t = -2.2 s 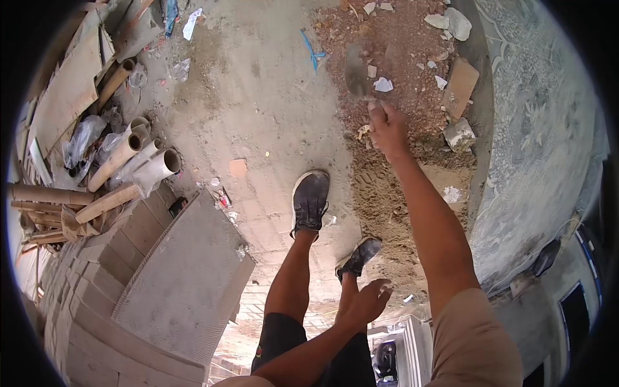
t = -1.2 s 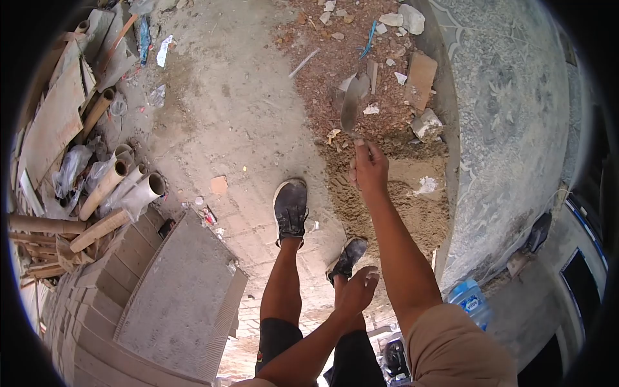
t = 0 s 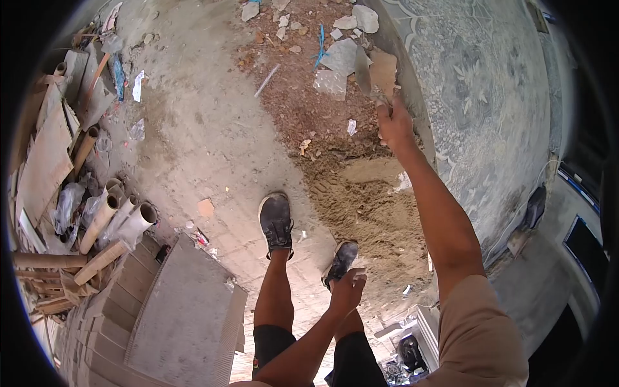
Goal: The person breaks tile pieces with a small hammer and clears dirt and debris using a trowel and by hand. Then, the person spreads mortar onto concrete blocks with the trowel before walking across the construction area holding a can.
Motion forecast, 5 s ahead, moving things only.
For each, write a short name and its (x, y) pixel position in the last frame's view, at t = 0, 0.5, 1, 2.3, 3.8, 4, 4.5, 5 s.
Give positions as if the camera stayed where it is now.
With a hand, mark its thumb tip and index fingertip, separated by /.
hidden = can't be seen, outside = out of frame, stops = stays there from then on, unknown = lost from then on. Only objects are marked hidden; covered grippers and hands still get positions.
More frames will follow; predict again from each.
metal trowel with wooden handle: (366, 75) (350, 45) (376, 125) hidden hidden hidden hidden hidden
left hand: (365, 277)/(362, 271) (365, 275)/(363, 269) (348, 284)/(348, 283) outside unknown
right hand: (381, 103)/(382, 102) (366, 57)/(373, 63) (385, 173)/(394, 168) outside unknown

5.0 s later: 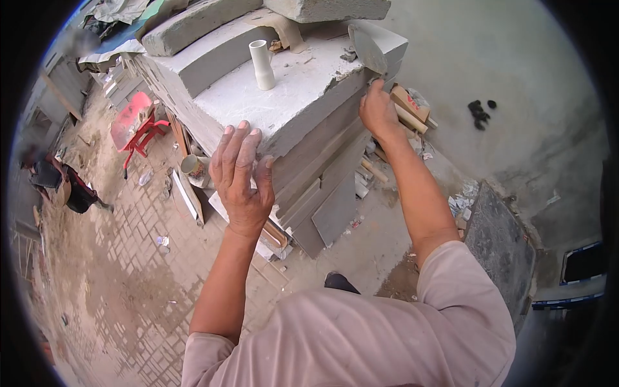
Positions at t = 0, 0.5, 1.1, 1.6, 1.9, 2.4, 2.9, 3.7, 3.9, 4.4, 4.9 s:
metal trowel with wooden handle: (369, 54) (392, 96) (482, 110) (271, 226) (190, 270) (151, 257) (148, 304) (98, 271) (83, 247) (84, 251) (81, 230)
open can with printed label: (192, 166) (192, 166) (192, 166) (192, 166) (192, 166) (192, 166) (192, 166) (156, 162) (136, 161) (100, 144) (84, 142)
left hand: (266, 156)/(258, 132) (267, 158)/(257, 134) (238, 344)/(235, 340) (217, 350)/(222, 353) (188, 291)/(205, 292) (158, 264)/(161, 267) (152, 302)/(155, 305) (103, 274)/(104, 276) (88, 251)/(89, 252) (87, 251)/(87, 253) (81, 232)/(82, 233)
right hand: (364, 97)/(378, 91) (396, 139)/(403, 134) (443, 103)/(444, 108) (304, 250)/(301, 253) (202, 283)/(205, 281) (185, 202)/(189, 194) (193, 176)/(196, 177) (154, 156)/(158, 155) (134, 154)/(138, 152) (98, 145)/(102, 143) (83, 144)/(86, 141)

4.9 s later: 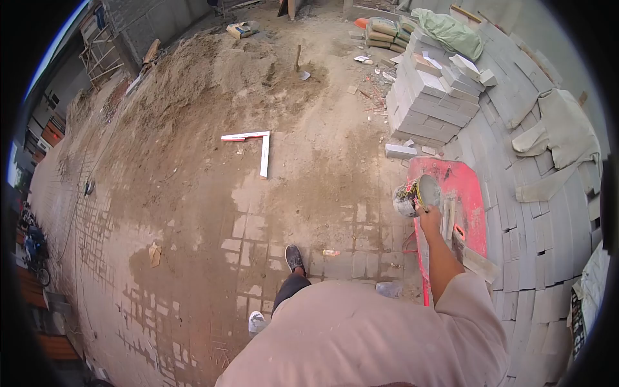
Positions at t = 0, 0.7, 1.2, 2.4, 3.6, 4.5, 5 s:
metal trowel with wooden handle: (256, 323) (248, 112) (269, 111) (292, 32) (274, 3) outside outside
open can with printed label: (415, 196) (391, 190) (377, 61) (352, 10) outside outside outside
left hand: (262, 340)/(260, 340) (248, 124)/(247, 126) (270, 120)/(268, 120) (297, 33)/(296, 34) (278, 2)/(277, 4) outside outside
right hand: (417, 208)/(426, 211) (384, 197)/(392, 202) (378, 61)/(385, 65) (352, 9)/(356, 11) outside outside outside

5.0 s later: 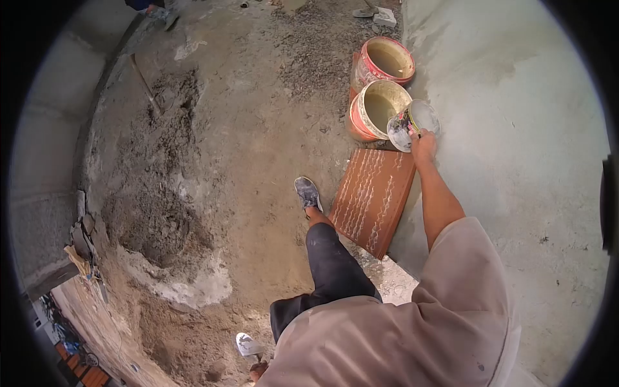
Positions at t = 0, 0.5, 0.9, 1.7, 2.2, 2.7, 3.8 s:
metal trowel with wooden handle: (250, 346) (217, 276) (228, 263) (208, 274) (257, 342) (352, 373) (385, 337)
open can with printed label: (412, 126) (378, 109) (379, 109) (382, 110) (362, 82) (172, 253) outside
left hand: (260, 359)/(259, 360) (220, 298)/(217, 300) (230, 280)/(228, 286) (219, 295)/(218, 300) (278, 349)/(280, 351) (362, 366)/(364, 365) (376, 333)/(379, 331)
right hand: (411, 133)/(421, 132) (374, 114)/(380, 108) (376, 114)/(375, 114) (385, 111)/(394, 112) (364, 90)/(374, 83) (174, 253)/(166, 238) outside

